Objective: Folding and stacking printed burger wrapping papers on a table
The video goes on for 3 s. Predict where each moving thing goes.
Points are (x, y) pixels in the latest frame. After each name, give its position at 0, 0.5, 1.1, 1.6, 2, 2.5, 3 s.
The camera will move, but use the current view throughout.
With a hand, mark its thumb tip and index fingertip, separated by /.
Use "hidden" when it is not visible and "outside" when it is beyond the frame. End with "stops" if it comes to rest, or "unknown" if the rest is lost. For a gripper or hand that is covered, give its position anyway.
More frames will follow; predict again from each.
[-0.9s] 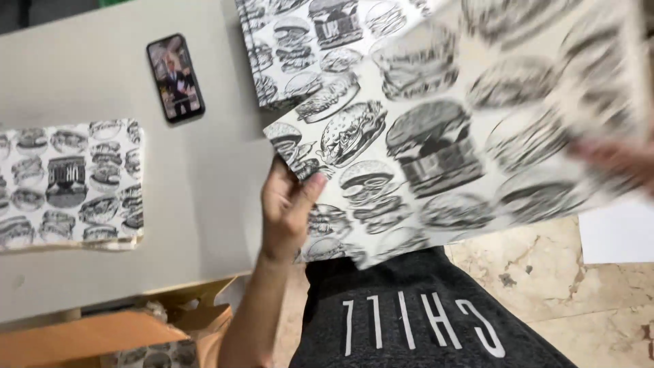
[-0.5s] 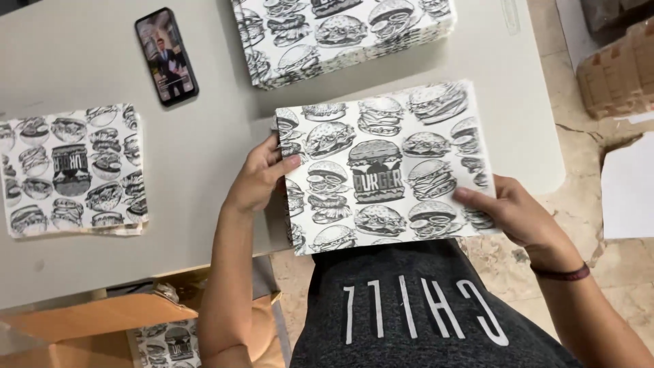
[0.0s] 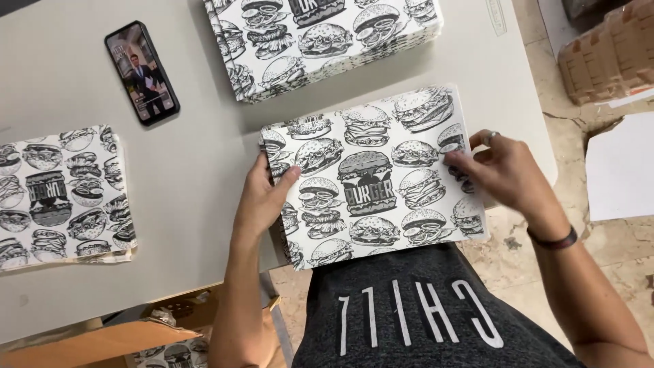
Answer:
bunch of burger-print wrapping papers: (373, 179) (368, 184) (362, 187) (384, 190) (367, 194) (378, 197) (368, 202)
left hand: (298, 168)/(292, 151) (304, 169)/(276, 149) (304, 189)/(275, 177) (325, 217)/(351, 207) (305, 194)/(272, 180) (311, 197)/(297, 173) (310, 204)/(299, 179)
right hand: (451, 159)/(461, 160) (441, 183)/(459, 141) (425, 212)/(403, 203) (452, 159)/(456, 134) (436, 213)/(415, 200) (445, 176)/(464, 174) (431, 248)/(413, 234)

